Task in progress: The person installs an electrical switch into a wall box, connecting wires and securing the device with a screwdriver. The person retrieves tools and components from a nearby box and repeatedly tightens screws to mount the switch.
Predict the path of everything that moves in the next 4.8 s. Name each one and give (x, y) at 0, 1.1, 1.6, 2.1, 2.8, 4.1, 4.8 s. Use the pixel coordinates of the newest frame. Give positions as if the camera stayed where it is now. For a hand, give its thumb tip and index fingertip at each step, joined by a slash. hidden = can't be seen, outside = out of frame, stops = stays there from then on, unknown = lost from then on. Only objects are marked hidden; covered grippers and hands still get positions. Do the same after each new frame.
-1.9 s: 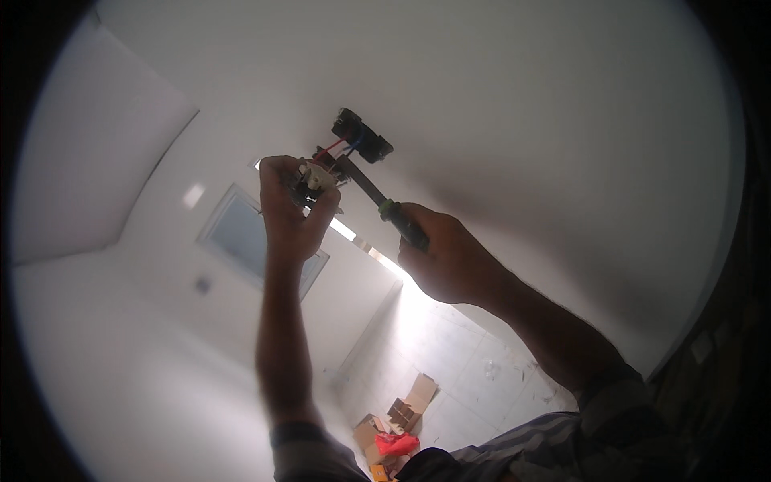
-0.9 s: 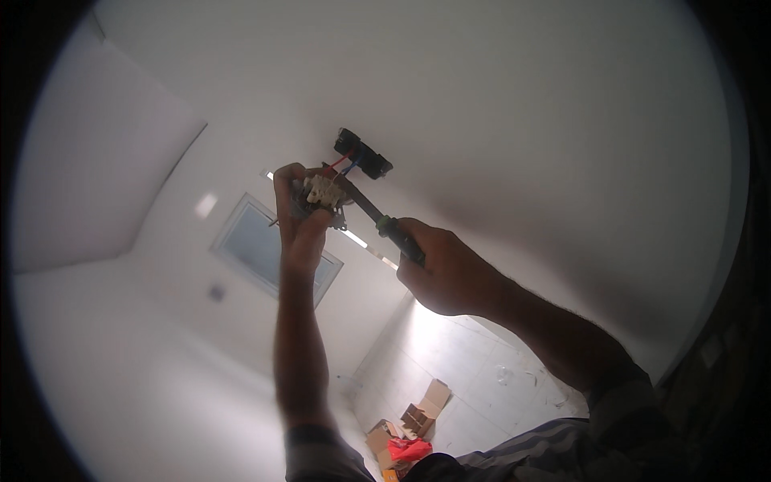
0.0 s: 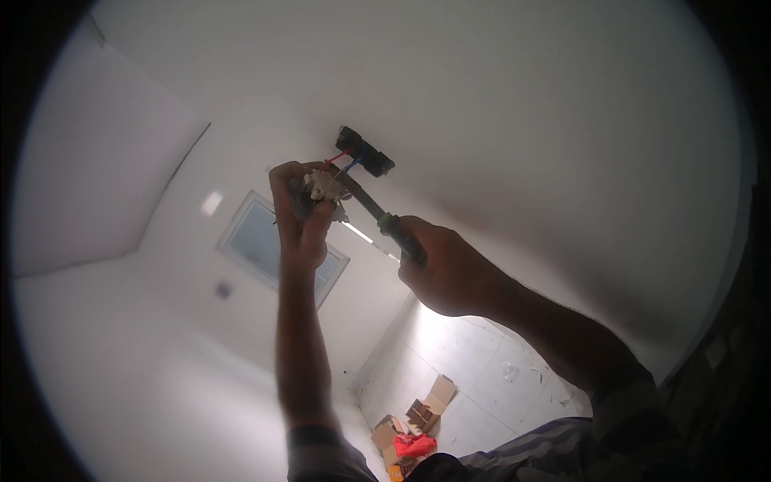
electrical switch with metal frame: (320, 193) (323, 195) (322, 190) (325, 178) (325, 187) (332, 192) (335, 191)
left hand: (328, 203)/(305, 169) (327, 205)/(312, 174) (333, 194)/(309, 170) (336, 185)/(317, 156) (344, 200)/(318, 168) (338, 207)/(324, 166) (339, 208)/(328, 163)
right hand: (412, 267)/(401, 241) (402, 267)/(404, 250) (414, 263)/(402, 231) (411, 260)/(399, 226) (412, 259)/(419, 256) (398, 267)/(394, 238) (403, 267)/(403, 237)

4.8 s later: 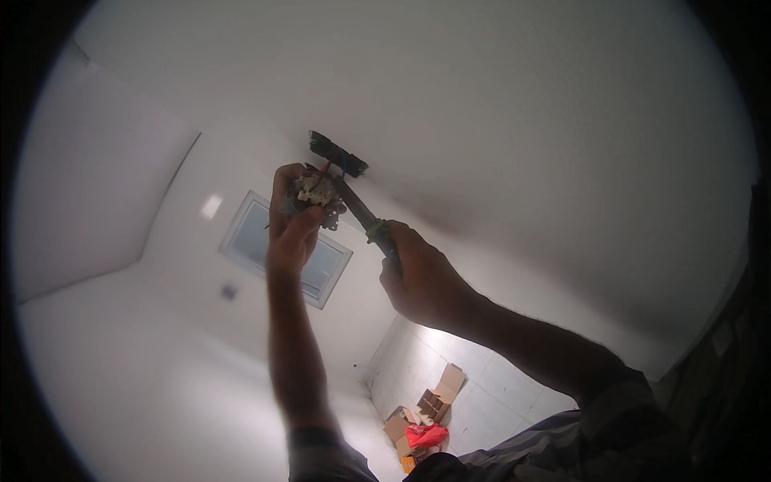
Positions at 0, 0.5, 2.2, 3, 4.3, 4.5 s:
green-handled flat-bladed cutting tool: (376, 230) (381, 227) (599, 405) hidden hidden hidden
right hand: (389, 265)/(387, 234) (396, 269)/(398, 243) (588, 425)/(593, 423) unknown

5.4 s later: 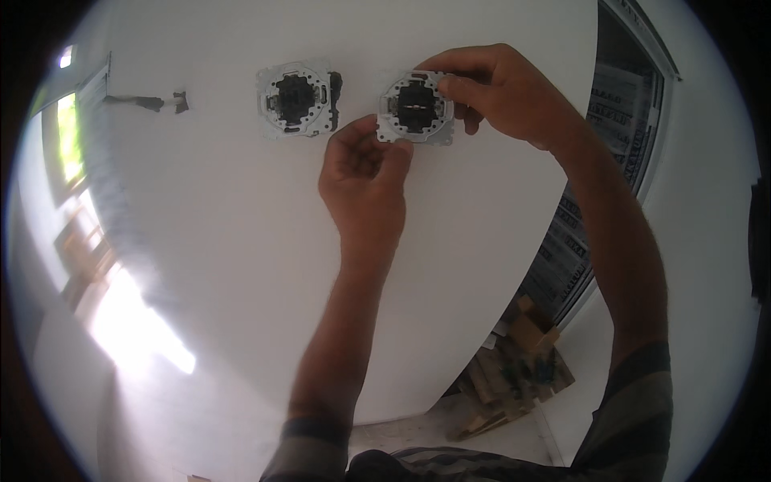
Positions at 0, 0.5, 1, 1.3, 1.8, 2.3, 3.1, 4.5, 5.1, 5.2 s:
electrical switch with metal frame: (416, 107) (457, 102) (452, 99) (441, 107) (443, 94) (448, 87) (441, 89) (447, 92) (425, 120) (424, 120)
left hand: (404, 142)/(378, 120) (470, 151)/(441, 124) (509, 176)/(440, 123) (509, 180)/(438, 124) (523, 176)/(425, 111) (479, 119)/(459, 108) (457, 107)/(455, 90) (437, 120)/(410, 97) (408, 131)/(401, 122) (403, 128)/(397, 120)
right hand: (443, 80)/(425, 76) (482, 84)/(460, 75) (480, 82)/(455, 79) (466, 85)/(449, 82) (458, 76)/(436, 74) (458, 71)/(454, 65) (463, 71)/(457, 64) (464, 84)/(455, 76) (451, 106)/(452, 103) (450, 109)/(450, 113)

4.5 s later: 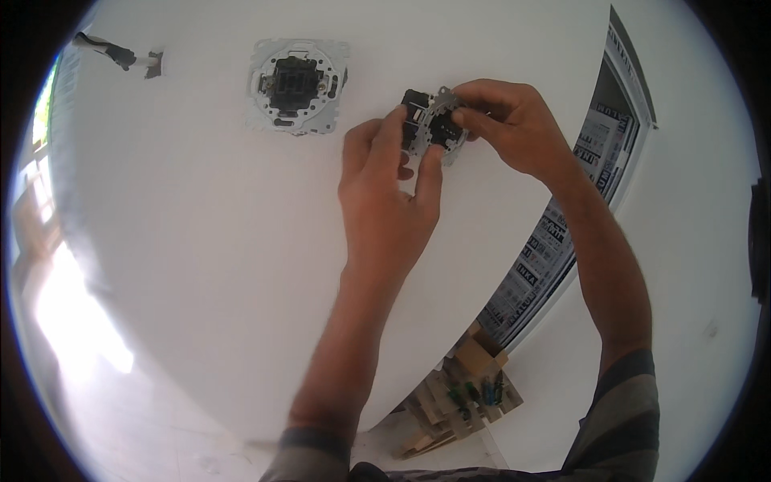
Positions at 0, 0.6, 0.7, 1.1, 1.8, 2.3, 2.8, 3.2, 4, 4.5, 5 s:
electrical switch with metal frame: (442, 125) (414, 153) (412, 152) (416, 148) (414, 144) (401, 142) (405, 150) (420, 153) hidden hidden (318, 92)
left hand: (425, 152)/(399, 123) (390, 160)/(383, 149) (386, 156)/(379, 146) (383, 162)/(373, 143) (367, 143)/(376, 120) (350, 157)/(360, 134) (352, 166)/(362, 146) (369, 179)/(370, 151) (321, 365)/(317, 350) (383, 447)/(376, 443) (380, 317)/(379, 313)
right hand: (456, 116)/(447, 105) (440, 139)/(438, 133) (438, 142)/(434, 143) (439, 144)/(428, 149) (436, 143)/(425, 150) (431, 145)/(420, 150) (430, 148)/(423, 161) (439, 156)/(435, 169) (498, 392)/(500, 395) (463, 395)/(472, 396) (482, 414)/(486, 414)

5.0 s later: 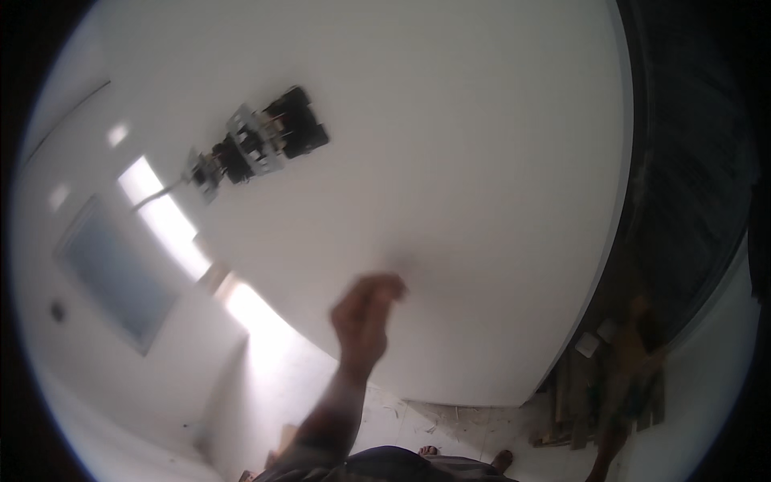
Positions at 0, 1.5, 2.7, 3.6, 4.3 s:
electrical switch with metal frame: (255, 140) (330, 100) (307, 108) hidden (322, 106)
green and black screwdriver: hidden (275, 208) hidden (209, 112) (174, 111)
left hand: (386, 287)/(397, 283) (328, 147)/(305, 115) (320, 151)/(301, 122) (321, 151)/(302, 123) (313, 148)/(290, 112)
right hand: (611, 418)/(619, 419) (312, 283)/(264, 213) (203, 204)/(217, 189) (180, 167)/(190, 161) (55, 126)/(70, 140)

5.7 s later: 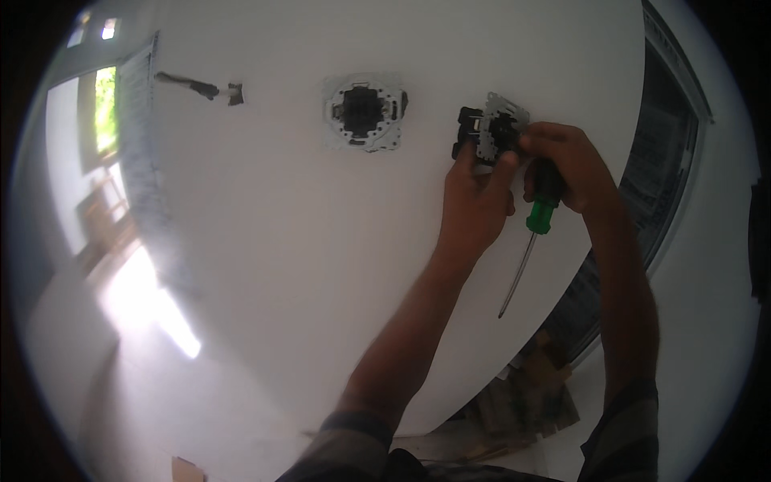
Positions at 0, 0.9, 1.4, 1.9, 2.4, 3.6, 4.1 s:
electrical switch with metal frame: (500, 129) (497, 132) (494, 137) (491, 136) (484, 137) (470, 129) (467, 128)
green and black screwdriver: (538, 222) (537, 225) (534, 227) (524, 226) (522, 226) (511, 209) (513, 209)
left hand: (510, 157)/(503, 154) (502, 145)/(504, 149) (499, 148)/(505, 156) (466, 156)/(451, 138) (462, 154)/(456, 131) (442, 156)/(446, 97) (439, 154)/(443, 101)
right hand: (523, 138)/(516, 141) (516, 147)/(513, 150) (513, 147)/(512, 152) (510, 147)/(510, 154) (507, 147)/(507, 156) (492, 137)/(496, 151) (490, 135)/(497, 148)

